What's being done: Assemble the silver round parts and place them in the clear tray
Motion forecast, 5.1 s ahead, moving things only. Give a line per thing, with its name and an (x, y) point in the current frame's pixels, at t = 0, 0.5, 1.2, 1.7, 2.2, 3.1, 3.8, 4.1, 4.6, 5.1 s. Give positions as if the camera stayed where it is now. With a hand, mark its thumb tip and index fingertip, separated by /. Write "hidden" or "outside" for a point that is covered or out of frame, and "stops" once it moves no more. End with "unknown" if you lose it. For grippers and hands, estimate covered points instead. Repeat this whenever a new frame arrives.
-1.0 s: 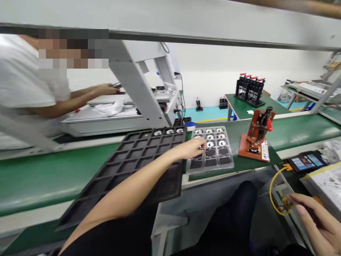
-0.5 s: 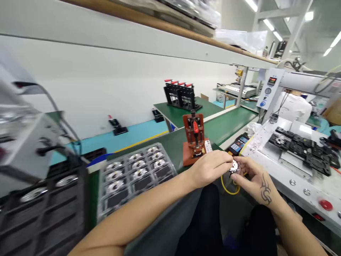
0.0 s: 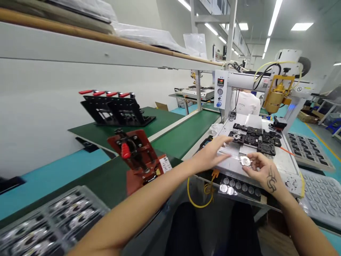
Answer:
silver round watch case: (245, 161) (280, 158) (236, 136) (236, 137) (240, 126) (240, 126) (240, 126) hidden hidden hidden
silver round watch case: (237, 137) (234, 132) (220, 133) (217, 146) (215, 187) (229, 197) (229, 199) (225, 202) (224, 204) (224, 206)
small round silver disc: hidden hidden hidden hidden hidden hidden (244, 198) (238, 200) (236, 206) (225, 207)
left hand: (230, 154)/(235, 141) (236, 140)/(237, 136) (222, 138)/(224, 129) (218, 155)/(218, 142) (217, 196)/(217, 182) (228, 206)/(230, 195) (231, 208)/(230, 194) (227, 207)/(227, 194) (222, 201)/(227, 193) (222, 204)/(228, 194)
right hand: (240, 166)/(245, 159) (275, 162)/(279, 155) (234, 139)/(237, 137) (239, 134)/(240, 134) (292, 181)/(302, 187) (235, 204)/(231, 205) (245, 195)/(247, 199) (240, 196)/(243, 202) (238, 200)/(242, 210) (228, 203)/(232, 210)

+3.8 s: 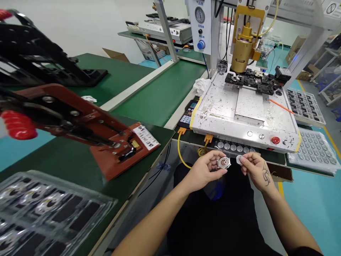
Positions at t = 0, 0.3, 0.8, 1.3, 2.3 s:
silver round watch case: (224, 163) (220, 167) (218, 170) (218, 171) (219, 173)
small round silver disc: (240, 160) (235, 163) (233, 169) (221, 172) (221, 173)
left hand: (227, 171)/(225, 158) (224, 173)/(222, 159) (218, 169)/(223, 159) (219, 171)/(224, 160) (223, 177)/(227, 163)
right hand: (241, 158)/(242, 160) (237, 160)/(239, 164) (235, 165)/(238, 171) (225, 169)/(229, 174) (223, 170)/(229, 174)

